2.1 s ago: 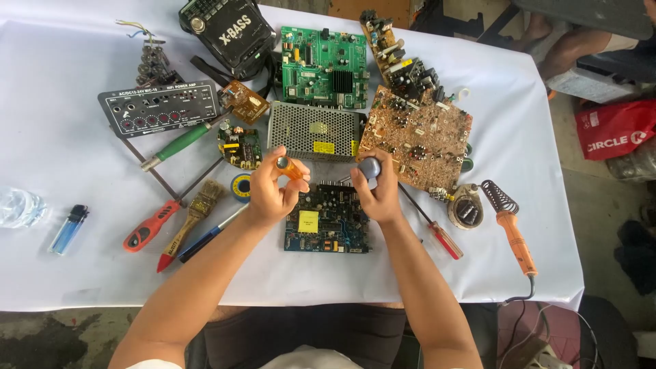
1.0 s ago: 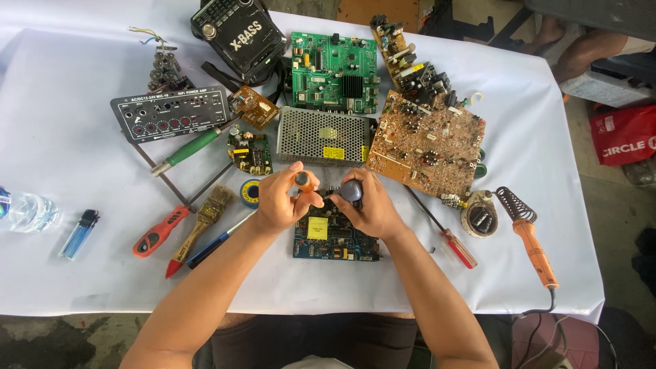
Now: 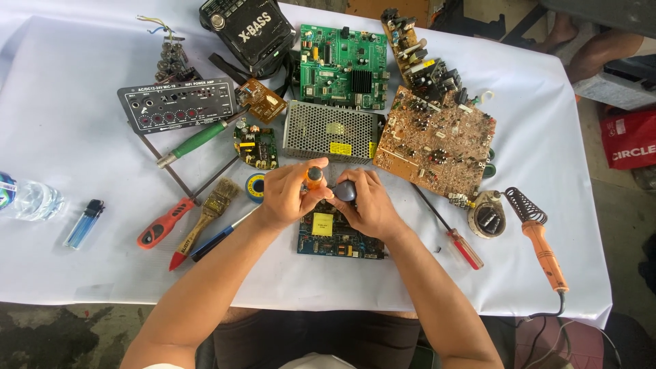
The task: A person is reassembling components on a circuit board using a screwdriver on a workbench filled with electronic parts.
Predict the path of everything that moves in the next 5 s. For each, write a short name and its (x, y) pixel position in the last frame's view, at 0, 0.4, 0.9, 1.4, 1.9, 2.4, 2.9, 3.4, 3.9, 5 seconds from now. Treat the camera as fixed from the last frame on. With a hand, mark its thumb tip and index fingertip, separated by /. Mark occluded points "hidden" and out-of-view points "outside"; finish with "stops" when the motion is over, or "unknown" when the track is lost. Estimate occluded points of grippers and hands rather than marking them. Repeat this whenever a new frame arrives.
orange-handled screwdriver: (315, 179) (313, 178) (310, 181) (314, 183) (319, 188) (321, 185) (318, 183) (326, 190) stops
blue-gray-handled screwdriver: (343, 192) (347, 190) (355, 185) (360, 185) (359, 187) (371, 181) (377, 180) stops
left hand: (331, 191)/(327, 157) (332, 194)/(325, 155) (331, 202)/(320, 159) (334, 202)/(323, 163) (338, 205)/(332, 169) (336, 191)/(328, 163) (334, 193)/(325, 164) (343, 198)/(333, 173) (343, 201)/(334, 175) (344, 204)/(335, 175)
right hand: (330, 197)/(340, 180) (333, 196)/(342, 179) (342, 192)/(353, 176) (346, 190)/(355, 175) (346, 192)/(355, 178) (358, 183)/(367, 172) (365, 186)/(371, 172) (373, 182)/(377, 168) stops

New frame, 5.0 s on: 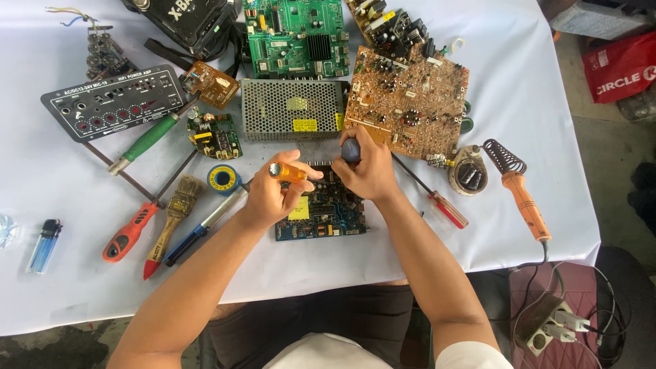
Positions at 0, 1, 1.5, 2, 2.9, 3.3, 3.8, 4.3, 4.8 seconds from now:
blue-gray-handled screwdriver: (351, 152) (352, 151) (348, 155) (347, 155) (336, 172) (332, 174) (330, 174) (331, 175) (323, 185)
right hand: (342, 157)/(342, 145) (345, 157)/(345, 145) (339, 163)/(342, 150) (338, 165)/(341, 152) (326, 181)/(325, 168) (323, 184)/(322, 170) (320, 180)/(320, 165) (320, 182)/(321, 168) (311, 194)/(310, 181)

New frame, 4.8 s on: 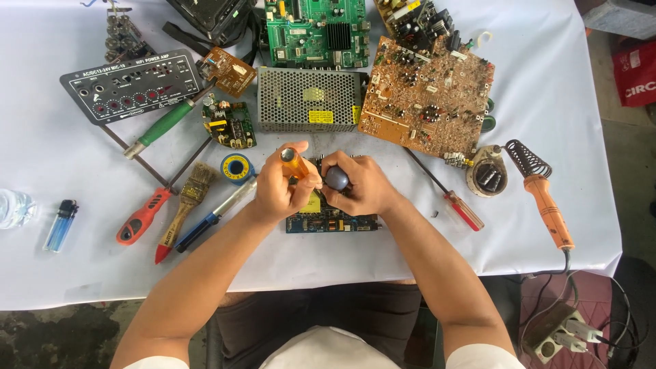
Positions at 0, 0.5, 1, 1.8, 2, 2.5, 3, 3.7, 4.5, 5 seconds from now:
orange-handled screwdriver: (296, 166) (274, 161) (280, 156) (281, 162) (281, 161) (272, 165) (286, 163) (273, 160) (277, 169) (289, 179)
blue-gray-handled screwdriver: (336, 179) (343, 171) (338, 167) (330, 175) (331, 172) (315, 194) (307, 198) (301, 203) (351, 191) (336, 202)
left hand: (315, 174)/(306, 145) (293, 170)/(280, 136) (302, 166)/(286, 134) (304, 170)/(283, 135) (306, 171)/(286, 138) (292, 165)/(286, 135) (290, 171)/(287, 134) (280, 167)/(274, 131) (290, 179)/(275, 144) (305, 186)/(289, 152)
right hand: (323, 188)/(323, 175) (329, 175)/(332, 162) (323, 171)/(328, 158) (314, 181)/(319, 164) (314, 181)/(321, 161) (300, 202)/(303, 178) (295, 208)/(293, 186) (290, 212)/(283, 192) (340, 194)/(338, 172) (327, 211)/(325, 193)

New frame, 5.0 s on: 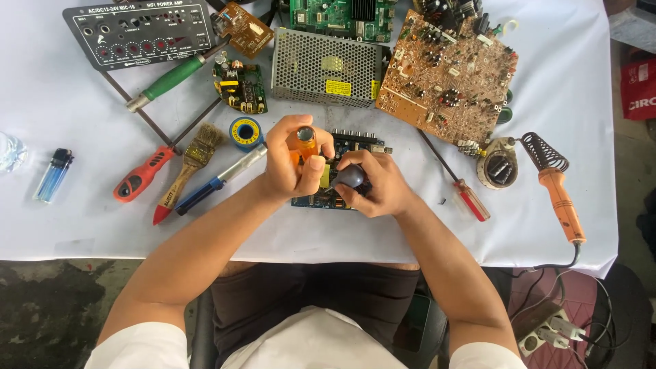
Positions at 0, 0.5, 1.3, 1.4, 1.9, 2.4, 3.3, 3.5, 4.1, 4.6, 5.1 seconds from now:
orange-handled screwdriver: (306, 146) (308, 147) (316, 150) (317, 150) (317, 149) (301, 139) (313, 139) (322, 138) (329, 142) (326, 138) (332, 134)
blue-gray-handled screwdriver: (350, 177) (354, 179) (351, 183) (351, 182) (347, 188) (358, 175) (392, 150) (395, 155) (375, 168) (386, 162) (392, 153)
left hand: (322, 155)/(309, 117) (319, 159)/(312, 123) (326, 160)/(318, 123) (328, 160)/(320, 123) (328, 161)/(319, 123) (312, 150)/(302, 109) (322, 152)/(299, 104) (328, 157)/(311, 107) (334, 157)/(323, 110) (333, 153)/(317, 107) (344, 151)/(325, 106)
right hand: (338, 186)/(338, 166) (342, 187)/(342, 174) (339, 188)/(339, 180) (338, 189)/(338, 178) (337, 195)/(334, 185) (344, 179)/(349, 165) (376, 151)/(387, 138) (378, 160)/(388, 147) (363, 179)/(362, 165) (374, 169)/(372, 155) (378, 160)/(381, 147)

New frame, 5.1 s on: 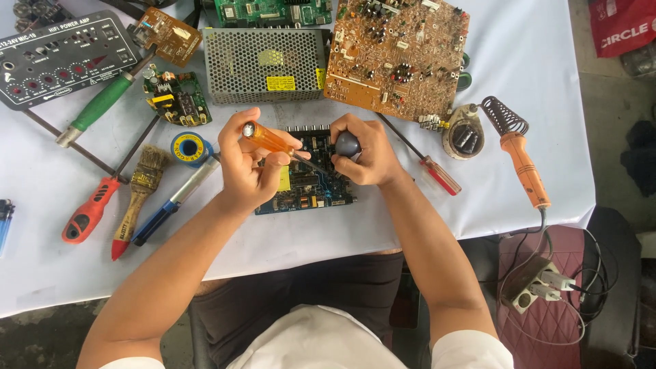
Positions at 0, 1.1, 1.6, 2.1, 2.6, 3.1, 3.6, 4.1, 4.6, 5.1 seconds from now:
orange-handled screwdriver: (271, 140) (264, 147) (271, 152) (270, 149) (274, 156) (277, 158) stops
blue-gray-handled screwdriver: (346, 146) (357, 133) (358, 133) (356, 133) (353, 135) (354, 135) (361, 131) stops
left hand: (287, 156)/(256, 112) (287, 159)/(254, 123) (294, 163)/(266, 131) (289, 159)/(260, 125) (296, 165)/(265, 132) (303, 172)/(272, 133) (301, 172)/(268, 134) (302, 173)/(274, 138) stops
right hand: (335, 155)/(334, 141) (344, 140)/(348, 127) (344, 140)/(347, 127) (343, 142)/(346, 128) (341, 142)/(342, 129) (336, 138)/(340, 127) (346, 134)/(350, 125) (342, 131)/(334, 128) (352, 133)/(344, 127) (347, 134)/(342, 128)

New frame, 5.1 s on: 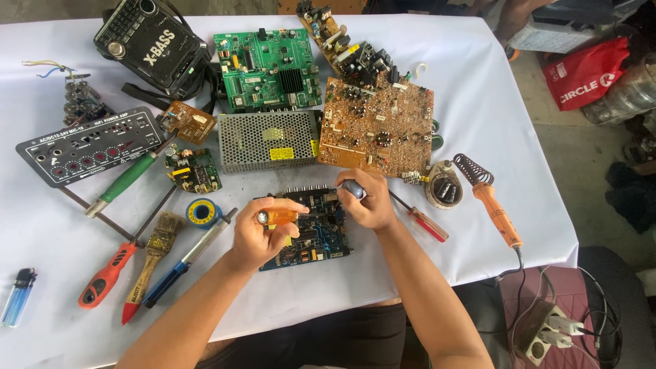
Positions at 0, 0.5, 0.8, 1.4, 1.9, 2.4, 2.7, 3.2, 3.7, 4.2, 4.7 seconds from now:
left hand: (304, 227)/(276, 197) (301, 226)/(276, 196) (301, 226)/(276, 196) (304, 230)/(278, 198) (306, 230)/(281, 200) (305, 230)/(278, 199) (305, 230)/(280, 198) (305, 227)/(277, 197) (302, 221)/(279, 197) (304, 222)/(295, 198) (300, 223)/(292, 202)

